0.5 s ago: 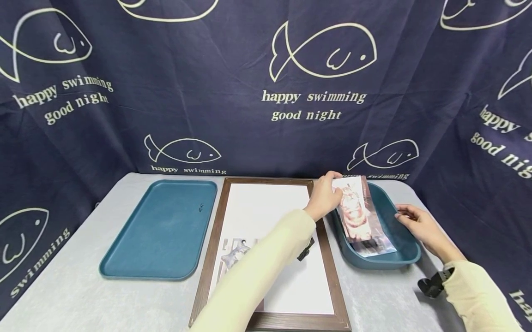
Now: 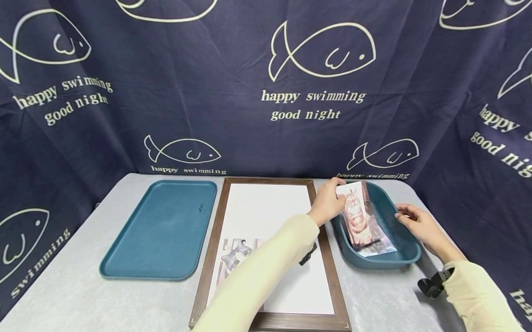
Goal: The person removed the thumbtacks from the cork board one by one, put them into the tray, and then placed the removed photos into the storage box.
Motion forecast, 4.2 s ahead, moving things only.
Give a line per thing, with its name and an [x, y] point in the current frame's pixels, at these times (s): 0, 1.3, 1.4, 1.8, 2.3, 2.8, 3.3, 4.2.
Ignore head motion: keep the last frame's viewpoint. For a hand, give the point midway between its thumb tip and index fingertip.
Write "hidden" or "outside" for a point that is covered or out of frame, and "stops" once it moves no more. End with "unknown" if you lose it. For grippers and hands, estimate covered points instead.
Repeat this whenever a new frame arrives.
orange cat photo: [359, 215] [362, 227] [363, 227] [363, 235] stops
left hand: [349, 189] [349, 201] [350, 201] [351, 201] [343, 201] [317, 204] [300, 204] [276, 209]
right hand: [402, 212] [402, 211] [402, 212] [402, 212] [402, 211] [403, 210] [404, 204] [381, 201]

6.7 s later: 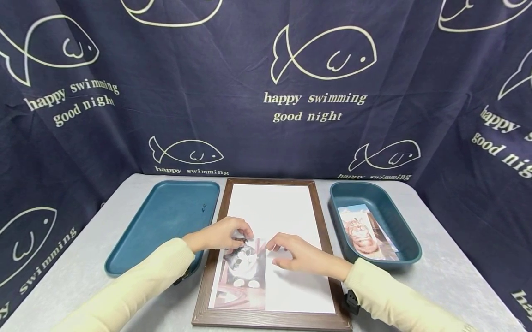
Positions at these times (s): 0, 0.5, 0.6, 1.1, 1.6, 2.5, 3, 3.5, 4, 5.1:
right hand: [275, 256] [267, 268] [265, 270] [263, 278] stops

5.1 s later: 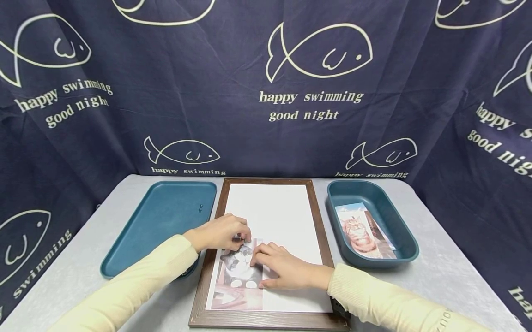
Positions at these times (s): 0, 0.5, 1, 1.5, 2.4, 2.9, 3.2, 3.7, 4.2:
small black thumbtack: [243, 240] [243, 240] [243, 240] [243, 240] [241, 238] [237, 233] [230, 228] [214, 220] [202, 215]
left hand: [249, 244] [248, 243] [249, 244] [249, 243] [247, 241] [242, 234] [236, 229] [220, 220] [207, 216]

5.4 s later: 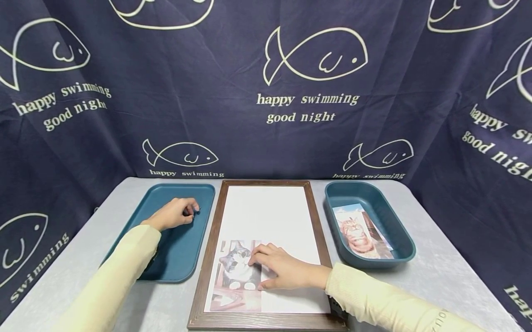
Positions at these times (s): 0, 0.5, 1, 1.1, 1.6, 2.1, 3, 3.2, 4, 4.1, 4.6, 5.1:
left hand: [198, 215] [199, 215] [206, 215] [208, 216] [223, 223] [233, 229] [241, 243] stops

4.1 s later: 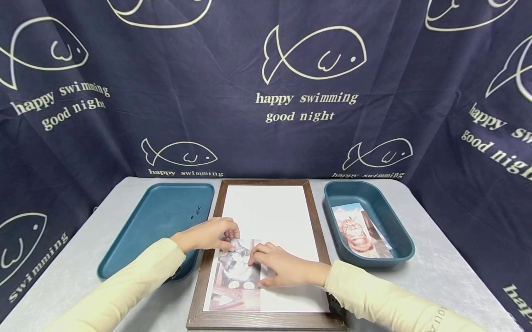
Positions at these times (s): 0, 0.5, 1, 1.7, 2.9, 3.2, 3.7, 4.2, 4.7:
right hand: [259, 277] [261, 269] [275, 251] [299, 230] [353, 205] [368, 203] [387, 203] [396, 207] [396, 210]

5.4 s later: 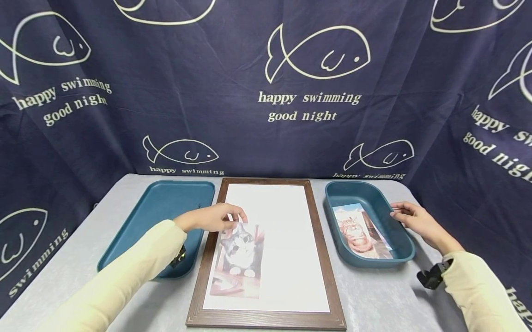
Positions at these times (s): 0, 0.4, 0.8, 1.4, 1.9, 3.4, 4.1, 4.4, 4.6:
gray and white cat photo: [239, 258] [249, 247] [260, 239] [279, 228] [300, 220] [353, 205] [358, 215] [356, 219] [356, 220]
left hand: [246, 226] [252, 215] [261, 206] [277, 196] [297, 185] [342, 175] [352, 186] [351, 191] [350, 194]

